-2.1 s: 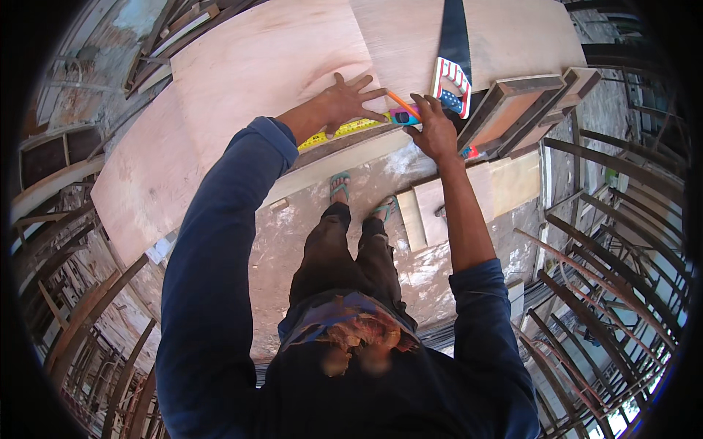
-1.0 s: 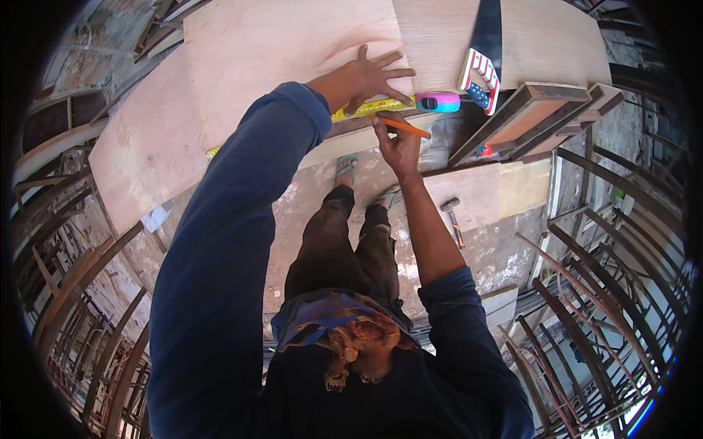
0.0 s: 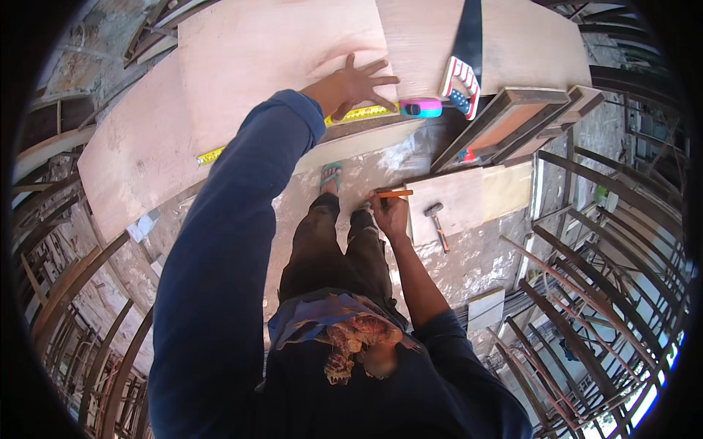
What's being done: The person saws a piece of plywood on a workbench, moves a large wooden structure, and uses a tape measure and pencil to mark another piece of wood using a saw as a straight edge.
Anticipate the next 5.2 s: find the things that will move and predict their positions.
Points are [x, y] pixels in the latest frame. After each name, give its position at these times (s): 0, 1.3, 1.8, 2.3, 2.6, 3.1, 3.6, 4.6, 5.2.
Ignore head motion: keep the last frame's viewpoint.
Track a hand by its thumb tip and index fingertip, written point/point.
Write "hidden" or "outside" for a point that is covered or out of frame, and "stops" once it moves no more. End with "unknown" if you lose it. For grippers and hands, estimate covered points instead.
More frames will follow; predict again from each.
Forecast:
pink and teal tape measure: [421, 108] [415, 111] [413, 109] [412, 109] [408, 106] [413, 97] [431, 97] [405, 98] [408, 104]
orange carpenter pencil: [393, 193] [402, 107] [402, 109] [401, 112] [397, 104] [403, 89] [423, 90] [392, 96] [397, 103]
left hand: [333, 119]/[396, 110] [215, 153]/[203, 153] [212, 151]/[205, 150] [207, 150]/[203, 148] [204, 141]/[200, 138] [206, 139]/[201, 138] [234, 128]/[234, 118] [273, 116]/[268, 112] [278, 117]/[272, 113]
right hand: [373, 193]/[377, 194] [419, 115]/[424, 105] [422, 118]/[426, 105] [421, 121]/[424, 105] [417, 115]/[420, 102] [422, 105]/[425, 92] [440, 104]/[444, 94] [415, 105]/[409, 91] [418, 110]/[413, 97]

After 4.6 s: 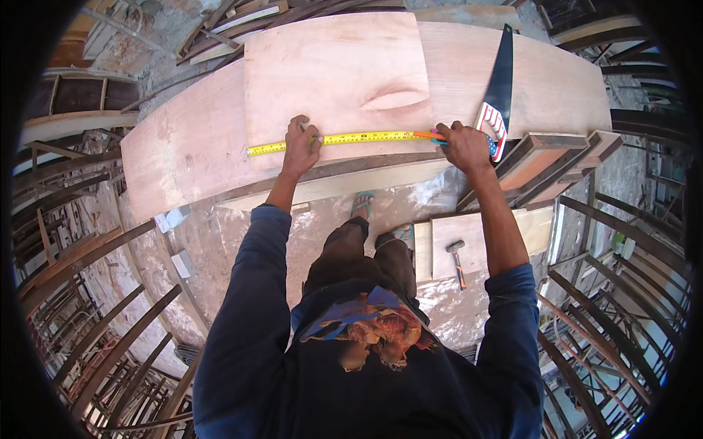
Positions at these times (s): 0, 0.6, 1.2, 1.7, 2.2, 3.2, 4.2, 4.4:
pink and teal tape measure: [439, 137] [441, 143] [442, 140] [443, 135] [456, 134] stops
orange carpenter pencil: [428, 135] [432, 142] [432, 138] [436, 130] [448, 129] [440, 127] [432, 150] [431, 150]
left hand: [322, 139]/[318, 135] [326, 140]/[321, 136] [324, 146]/[342, 135] [323, 140]/[356, 133] [342, 125]/[371, 132] [373, 133]/[422, 136] [402, 129]/[435, 134] [415, 124]/[433, 136]
right hand: [447, 145]/[443, 131] [450, 149]/[446, 137] [450, 148]/[445, 135] [455, 139]/[451, 126] [463, 138]/[464, 128] [450, 142]/[455, 122] [401, 145]/[404, 142] [400, 145]/[404, 142]

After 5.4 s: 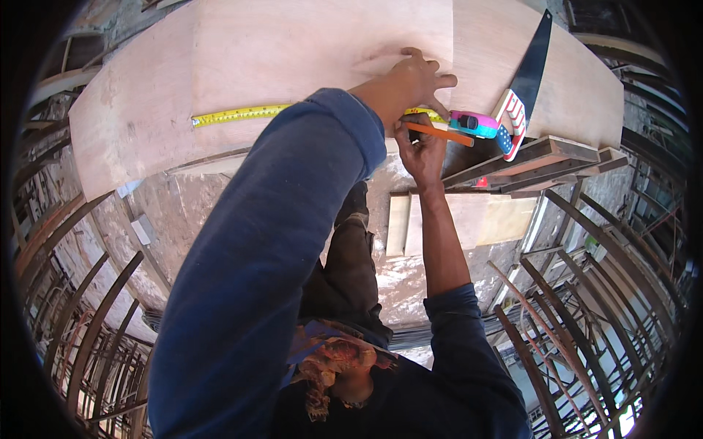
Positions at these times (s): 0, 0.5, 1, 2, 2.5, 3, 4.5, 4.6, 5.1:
pink and teal tape measure: [473, 123] [473, 123] [473, 123] [470, 127] [442, 84] outside outside outside outside
orange carpenter pencil: [438, 133] [438, 130] [498, 123] [463, 128] [437, 91] outside outside outside outside
left hand: [422, 103]/[446, 120] [421, 98]/[448, 116] [423, 99]/[444, 115] [207, 120]/[201, 116] [191, 114]/[186, 112] outside outside stops
right hand: [401, 125]/[406, 122] [401, 120]/[406, 118] [477, 138]/[505, 119] [455, 132]/[483, 115] [430, 91]/[460, 68] outside outside outside outside

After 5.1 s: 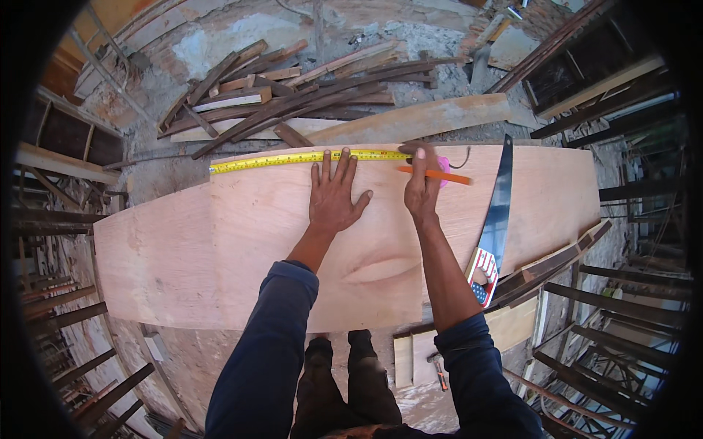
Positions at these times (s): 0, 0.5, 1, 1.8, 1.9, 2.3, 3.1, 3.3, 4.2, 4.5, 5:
pink and teal tape measure: [442, 170] [442, 170] [442, 170] [442, 170] [442, 170] [442, 170] [442, 170] [427, 171] [472, 175] [528, 222] [530, 228]
orange carpenter pencil: [437, 175] [407, 151] [409, 157] [409, 156] [410, 155] [410, 157] [432, 164] [418, 155] [484, 157] [537, 213] [514, 238]
right hand: [415, 149]/[410, 149] [375, 159]/[377, 160] [375, 157]/[381, 164] [376, 158]/[381, 164] [377, 157]/[381, 163] [376, 160]/[381, 164] [407, 162]/[403, 154] [417, 176]/[432, 149] [457, 178]/[514, 164] [520, 216]/[557, 223] [500, 264]/[511, 260]

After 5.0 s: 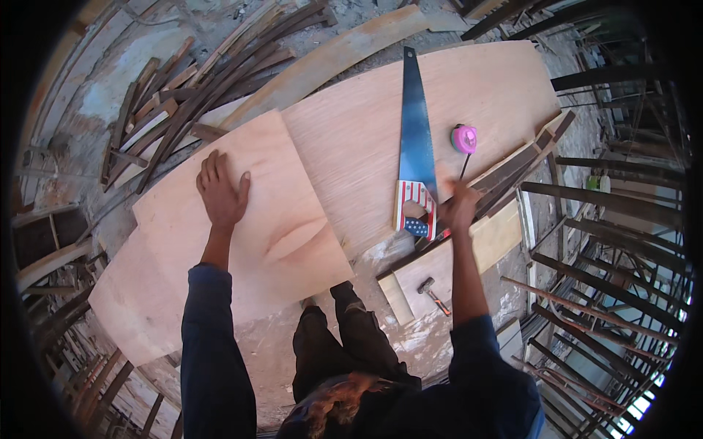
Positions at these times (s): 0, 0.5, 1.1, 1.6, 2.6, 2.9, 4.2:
orange carpenter pencil: [442, 158] [411, 201] [335, 318] [327, 317] [324, 299] [320, 306] [331, 310]
hand saw with stars-and-stripes handle: [416, 156] [422, 155] [259, 273] [264, 273] [275, 252] [272, 251] [277, 258]
left hand: [249, 172]/[225, 152] [262, 222]/[238, 206] [252, 344]/[237, 334] [306, 344]/[300, 326] [307, 330]/[302, 314] [280, 274]/[256, 249] [279, 273]/[255, 244]
right hand: [434, 191]/[449, 183] [414, 220]/[426, 210] [307, 317]/[307, 311] [321, 319]/[309, 314] [317, 303]/[312, 313] [313, 311]/[310, 319] [323, 312]/[319, 325]

